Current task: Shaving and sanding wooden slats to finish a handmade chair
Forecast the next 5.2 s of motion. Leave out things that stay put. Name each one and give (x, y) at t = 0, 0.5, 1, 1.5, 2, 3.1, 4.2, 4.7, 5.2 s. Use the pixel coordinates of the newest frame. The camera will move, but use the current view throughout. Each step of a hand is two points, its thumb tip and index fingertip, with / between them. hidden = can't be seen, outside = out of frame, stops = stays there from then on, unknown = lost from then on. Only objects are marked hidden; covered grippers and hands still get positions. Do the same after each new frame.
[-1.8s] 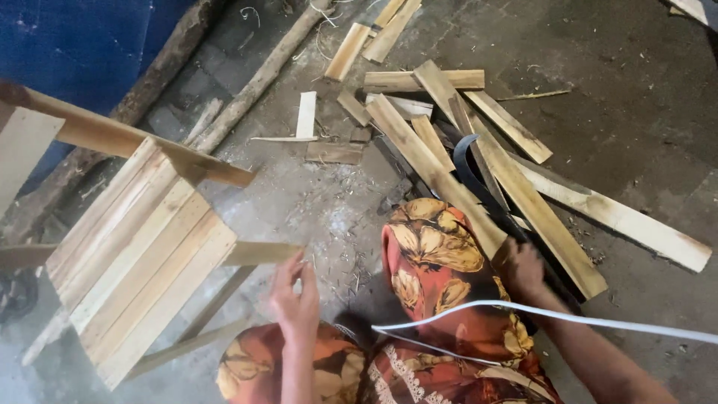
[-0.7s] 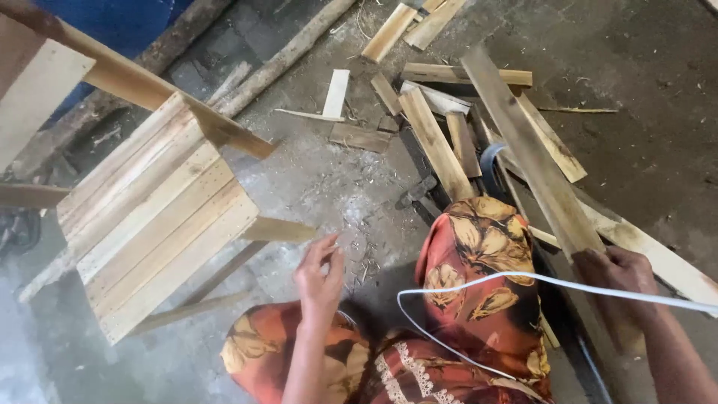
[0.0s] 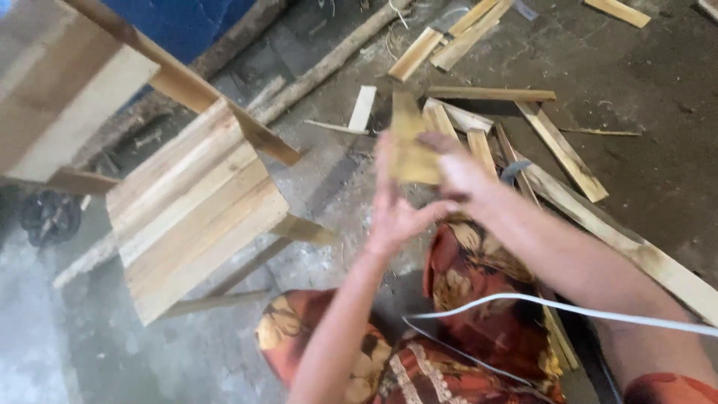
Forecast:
yellowish wooden slat: (413, 140) (326, 148) (280, 191) (296, 202) (298, 209) (299, 201) (258, 247) (236, 300) (252, 283)
long pale slat with dark streaks: (447, 132) (447, 132) (447, 132) (508, 180) (551, 174) (542, 177) (539, 202) (536, 191) (542, 208)
short tan wood offcut: (481, 153) (481, 153) (481, 153) (481, 153) (481, 153) (489, 151) (466, 173) stops
long-handled curved sickle: (512, 174) (530, 213) (517, 205) stops
left hand: (461, 204)/(397, 133) (279, 168)/(270, 165) (211, 211)/(212, 181) (241, 232)/(246, 203) (243, 242)/(245, 211) (243, 245)/(242, 229) (197, 325)/(200, 299) (196, 357)/(185, 327) (201, 325)/(195, 296)
right hand: (418, 133)/(403, 136) (513, 210)/(510, 209) (503, 235)/(501, 221) (510, 236)/(513, 218) (549, 225)/(557, 206) (495, 193)/(507, 165) (525, 237)/(538, 219) (531, 236)/(537, 223) (501, 285)/(504, 264)

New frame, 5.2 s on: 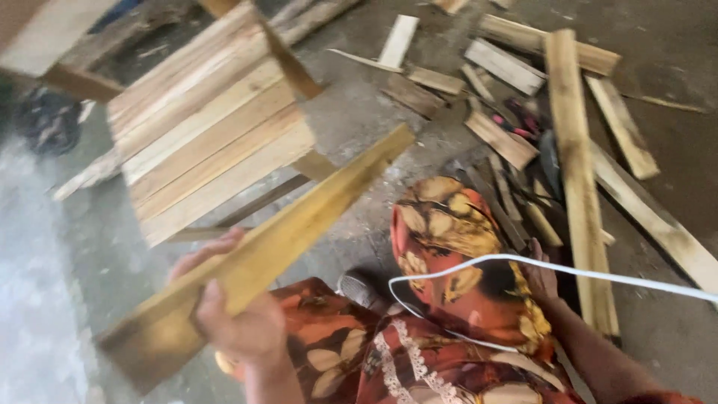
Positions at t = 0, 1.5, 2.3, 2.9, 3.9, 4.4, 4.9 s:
yellowish wooden slat: (275, 245) (342, 212) (360, 199) (305, 199) (280, 64) outside outside
long pale slat with dark streaks: (580, 185) (594, 170) (646, 138) (633, 135) stops
long-handled curved sickle: (552, 180) (552, 180) (552, 180) (603, 221) (434, 152) (429, 135) (419, 133)
left hand: (213, 289)/(206, 254) (264, 263)/(257, 230) (265, 252)/(263, 221) (244, 221)/(240, 160) outside outside outside
right hand: (518, 262)/(525, 240) (579, 234)/(607, 208) (618, 216)/(634, 199) (595, 223)/(596, 210) (438, 170)/(420, 118) (437, 159)/(419, 103) (424, 150)/(406, 101)

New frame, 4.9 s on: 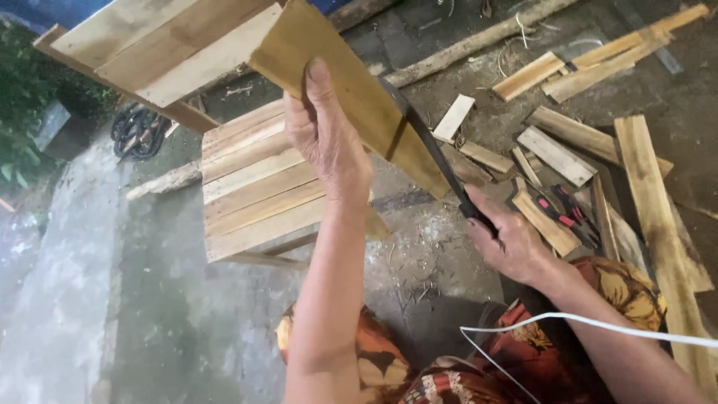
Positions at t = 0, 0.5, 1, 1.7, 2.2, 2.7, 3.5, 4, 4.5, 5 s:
yellowish wooden slat: (359, 101) (359, 103) (343, 107) (356, 111) (270, 91) (316, 103) (363, 116) (359, 101) (331, 132) (301, 116)
long-handled curved sickle: (472, 211) (483, 219) (475, 218) (462, 226) (505, 243) (542, 230) (479, 326) (512, 262) (492, 260) (508, 262)
left hand: (318, 77)/(333, 77) (320, 84)/(327, 76) (297, 96)/(307, 90) (381, 105)/(368, 91) (104, 48)/(106, 12) unknown
right hand: (472, 224)/(463, 179) (480, 231)/(473, 200) (477, 229)/(471, 201) (478, 223)/(475, 194) (526, 227)/(521, 180) (577, 202)/(563, 166) (492, 250)/(480, 195) (468, 260)/(462, 209) (459, 254)/(451, 213) (477, 262)/(467, 217)

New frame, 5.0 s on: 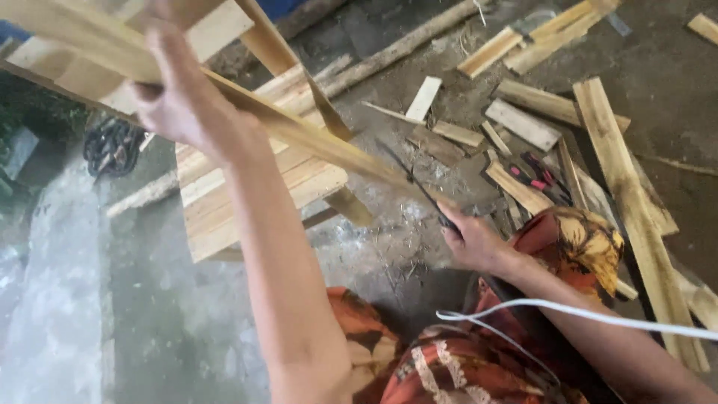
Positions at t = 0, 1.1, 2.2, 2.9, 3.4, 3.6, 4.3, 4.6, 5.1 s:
yellowish wooden slat: (247, 107) (262, 121) (383, 133) (293, 133) (304, 192) (296, 210) (286, 168) (309, 152) (318, 137)
long-handled curved sickle: (449, 222) (539, 197) (679, 303) (668, 289) (668, 289) hidden hidden hidden hidden
small brown sandpaper piece: hidden hidden (554, 224) (622, 239) (407, 171) (360, 190) (356, 171) (264, 182) (272, 146)
left hand: (169, 25)/(163, 56) (60, 101)/(87, 73) (355, 91)/(339, 65) (288, 128)/(319, 111) (258, 190)/(233, 166) (173, 296)/(151, 222) (173, 179)/(170, 132) (206, 160)/(206, 93) (216, 130)/(215, 65)
right hand: (450, 239)/(437, 197) (512, 210)/(508, 165) (639, 301)/(646, 302) (606, 247)/(620, 242) (391, 174)/(388, 160) (363, 197)/(352, 184) (354, 189)/(345, 171) (286, 203)/(261, 187) (294, 169)/(270, 149)

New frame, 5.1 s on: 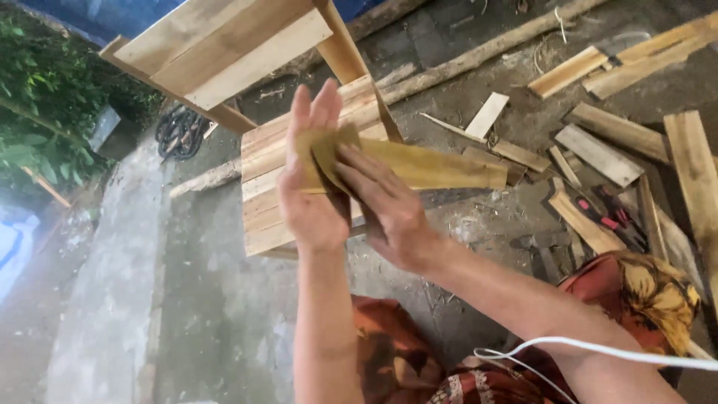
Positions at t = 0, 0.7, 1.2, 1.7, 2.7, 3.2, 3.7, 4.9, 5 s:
yellowish wooden slat: (398, 165) (415, 138) (431, 116) (435, 106) (457, 110) (450, 96) (482, 99) (459, 106) (450, 117)
small brown sandpaper piece: (334, 155) (395, 148) (415, 146) (447, 146) (462, 151) (458, 151) (478, 140) (454, 142) (470, 163)
left hand: (301, 151)/(305, 83) (313, 115)/(337, 52) (357, 86)/(369, 32) (354, 65)/(364, 12) (382, 52)/(380, 15) outside/(358, 33) (440, 56)/outside (407, 63)/(409, 28) (400, 73)/(401, 40)
right hand: (362, 187)/(341, 166) (416, 171)/(402, 151) (441, 175)/(436, 146) (462, 159)/(459, 131) (471, 169)/(470, 142) (466, 167)/(464, 149) (489, 148)/(499, 119) (459, 164)/(456, 124) (471, 160)/(464, 146)

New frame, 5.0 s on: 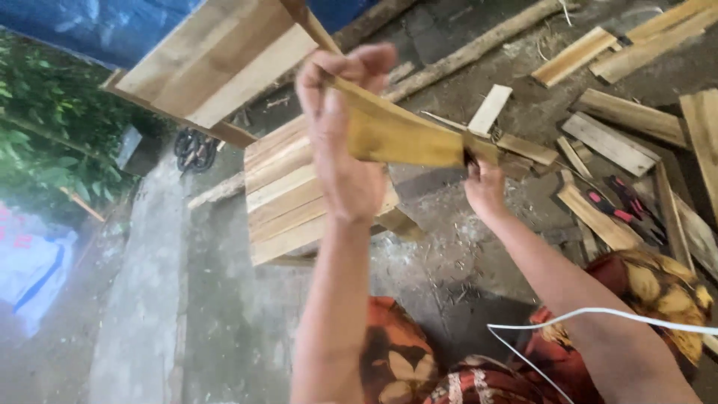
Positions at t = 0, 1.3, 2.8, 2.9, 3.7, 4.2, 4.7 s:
yellowish wooden slat: (404, 135) (398, 137) (383, 157) (379, 165) (330, 222) (325, 209) (337, 192)
small brown sandpaper piece: (470, 159) (472, 169) (468, 165) (459, 153) (445, 189) (485, 208) (495, 218)
left hand: (347, 95)/(350, 60) (314, 86)/(304, 59) (345, 137)/(323, 135) (362, 148)/(348, 142) (289, 206)/(278, 195) (241, 182)/(246, 186) (288, 167)/(286, 155)
right hand: (467, 158)/(459, 145) (468, 181)/(465, 161) (466, 179)/(468, 174) (458, 168)/(453, 155) (460, 213)/(446, 192) (492, 234)/(483, 214) (500, 232)/(495, 215)

